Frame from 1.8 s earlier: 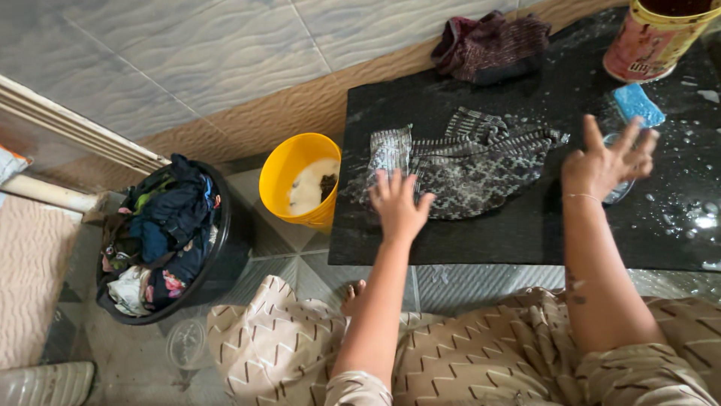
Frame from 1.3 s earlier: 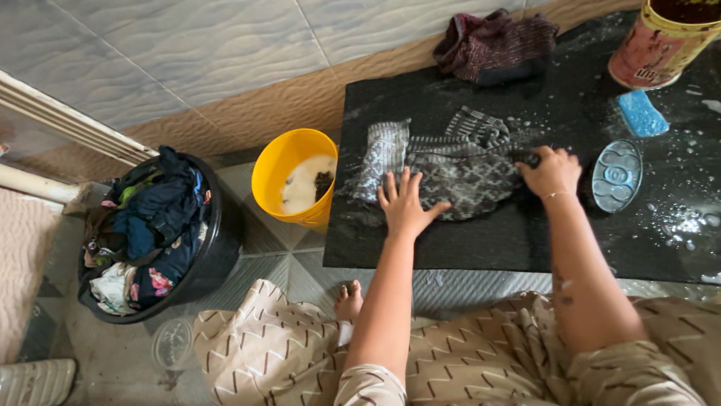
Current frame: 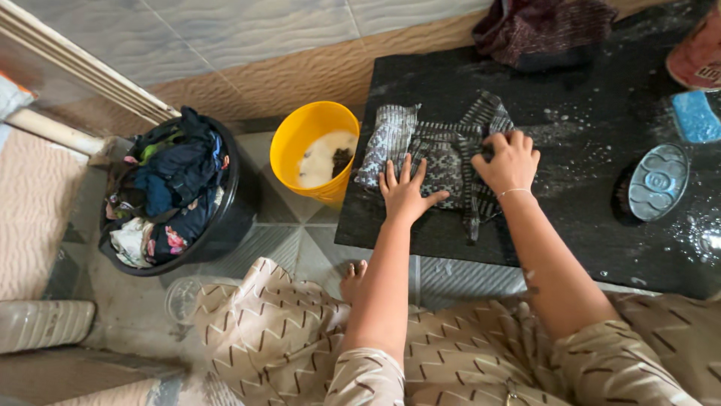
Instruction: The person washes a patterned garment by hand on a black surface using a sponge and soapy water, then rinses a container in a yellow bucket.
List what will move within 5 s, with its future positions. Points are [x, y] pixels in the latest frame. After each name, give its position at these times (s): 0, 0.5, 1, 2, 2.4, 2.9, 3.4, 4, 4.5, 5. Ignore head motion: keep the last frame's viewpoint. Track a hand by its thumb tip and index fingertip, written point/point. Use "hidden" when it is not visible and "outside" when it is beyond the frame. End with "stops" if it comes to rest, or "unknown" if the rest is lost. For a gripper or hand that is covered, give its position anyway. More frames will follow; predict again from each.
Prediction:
grey patterned garment: [442, 160] [469, 153] [479, 151] [462, 149] stops
pink and yellow plastic tub: [699, 56] [699, 56] [720, 36] [466, 81] [389, 96] [309, 128] [344, 177] [345, 171] [371, 142] [447, 164]
left hand: [447, 195]/[423, 160] [448, 188]/[421, 157] [447, 189]/[418, 156] [442, 196]/[419, 157] [394, 162]/[382, 140] [310, 135]/[296, 137] [325, 158]/[322, 169] [331, 149]/[321, 153] [365, 140]/[349, 137] [430, 117]/[453, 126]
right hand: [480, 160]/[487, 145] [624, 128]/[624, 106] [645, 109]/[658, 81] [487, 101]/[504, 94] [397, 122]/[401, 110] [367, 139]/[361, 104] [405, 159]/[416, 131] [412, 167]/[424, 142] [455, 169]/[454, 160] [466, 135]/[453, 131]

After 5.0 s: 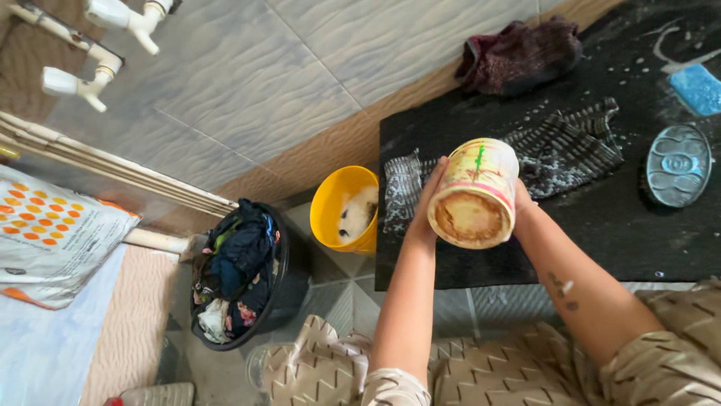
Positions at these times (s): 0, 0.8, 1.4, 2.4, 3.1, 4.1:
grey patterned garment: [530, 164] [530, 164] [530, 164] [488, 191] [476, 189] [490, 195]
pink and yellow plastic tub: [474, 194] [431, 98] stops
blue oval scrub brush: [677, 165] [677, 165] [688, 157] [464, 213] [481, 190] [547, 162]
left hand: [441, 160]/[467, 161] [439, 111]/[427, 112] [459, 186]/[434, 168] [477, 249]/[434, 192] [481, 246]/[431, 190] [487, 243]/[440, 184]
right hand: [486, 162]/[472, 160] [517, 170]/[515, 154] [648, 165]/[690, 109] [463, 224]/[440, 208] [479, 206]/[460, 189] [536, 180]/[525, 156]

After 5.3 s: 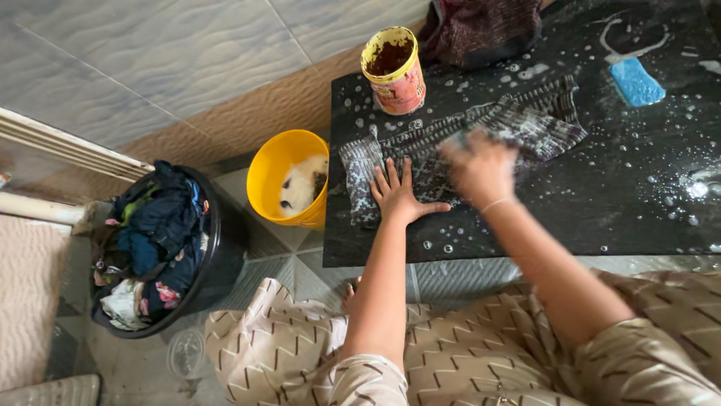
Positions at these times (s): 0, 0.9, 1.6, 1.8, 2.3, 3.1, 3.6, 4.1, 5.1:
grey patterned garment: [451, 156] [452, 155] [460, 148] [466, 148] [467, 148] [473, 145] [465, 141] [462, 142] [471, 140]
blue oval scrub brush: [464, 150] [519, 119] [523, 120] [523, 119] [494, 112] [569, 113] [448, 189] [671, 150] outside
left hand: [446, 212]/[403, 159] [449, 209]/[404, 157] [420, 199]/[400, 170] [400, 197]/[377, 175] [424, 208]/[380, 179] [427, 221]/[379, 176] [399, 189]/[371, 172] [407, 189]/[372, 168] [425, 191]/[417, 170]
right hand: [461, 163]/[445, 146] [506, 136]/[496, 114] [512, 139]/[499, 112] [509, 132]/[494, 115] [483, 129]/[469, 105] [542, 132]/[542, 107] [445, 210]/[425, 189] [644, 146]/[658, 119] [707, 132]/outside

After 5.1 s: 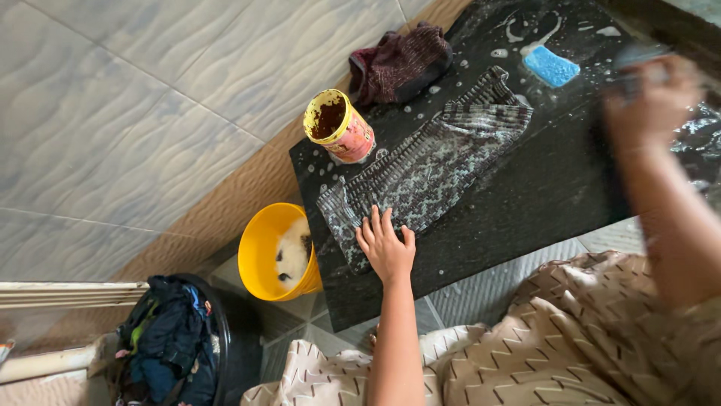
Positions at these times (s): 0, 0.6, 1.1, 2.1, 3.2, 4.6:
grey patterned garment: [426, 167] [418, 172] [413, 156] [412, 157] [438, 163] [465, 148]
blue oval scrub brush: [642, 70] [450, 131] [402, 188] [425, 178] [452, 149] [387, 209]
left hand: [401, 227]/[387, 210] [401, 225]/[386, 209] [396, 226]/[380, 210] [395, 222]/[375, 210] [432, 259]/[388, 209] [408, 226]/[356, 221]
right hand: [626, 97]/[640, 80] [447, 153]/[430, 132] [405, 206]/[384, 187] [419, 192]/[404, 171] [440, 166]/[433, 146] [388, 223]/[373, 203]

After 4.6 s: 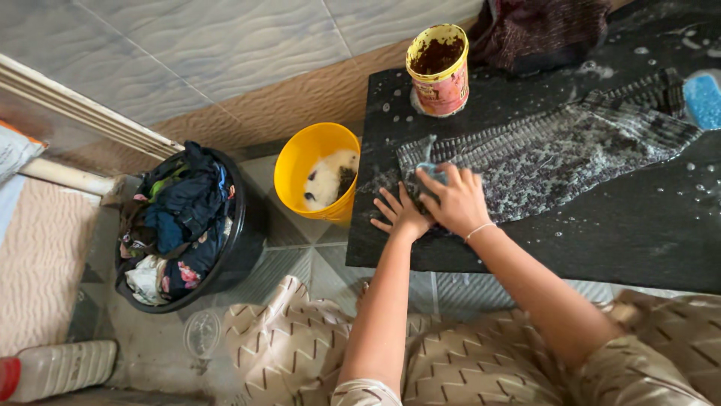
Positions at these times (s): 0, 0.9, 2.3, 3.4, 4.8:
grey patterned garment: [541, 156] [520, 166] [523, 155] [537, 156] [546, 162]
blue oval scrub brush: [437, 180] [562, 145] [454, 138] [574, 133] [632, 152]
left hand: [446, 206]/[397, 179] [450, 209]/[395, 179] [458, 209]/[403, 177] [462, 206]/[408, 172] [455, 207]/[398, 173]
right hand: [432, 194]/[427, 169] [544, 152]/[552, 117] [445, 158]/[437, 132] [551, 149]/[560, 111] [591, 164]/[609, 128]

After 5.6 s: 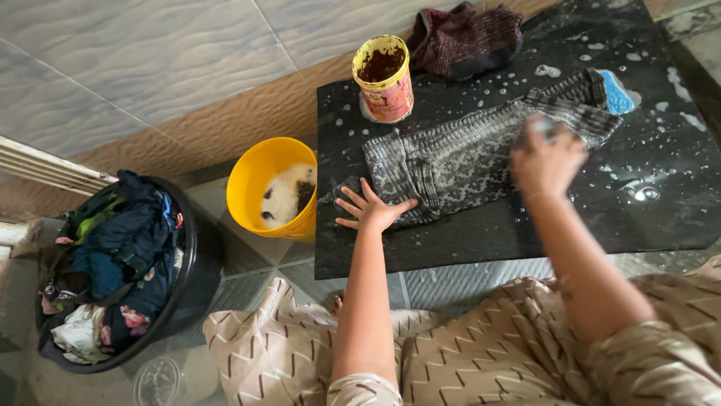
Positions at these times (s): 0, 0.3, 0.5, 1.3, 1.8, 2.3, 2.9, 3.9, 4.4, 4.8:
grey patterned garment: [479, 152] [486, 145] [475, 153] [422, 170] [419, 172] [421, 168] [433, 174] [431, 175] [447, 166] [444, 170]
blue oval scrub brush: [541, 138] [460, 173] [527, 156] [511, 134] [473, 141] [451, 140] [393, 182] [365, 187] [405, 152] [459, 125]
left hand: [417, 204]/[358, 179] [409, 200]/[367, 185] [400, 199]/[374, 184] [436, 202]/[399, 167] [450, 208]/[411, 173] [443, 209]/[409, 173] [406, 229]/[352, 200] [411, 221]/[359, 189] [418, 220]/[368, 189] [424, 218]/[373, 187]
right hand: [522, 152]/[532, 117] [451, 192]/[443, 163] [506, 167]/[510, 135] [490, 153]/[505, 119] [460, 159]/[458, 128] [439, 152]/[435, 129] [393, 203]/[374, 184] [363, 200]/[353, 178] [397, 168]/[389, 145] [439, 139]/[440, 115]

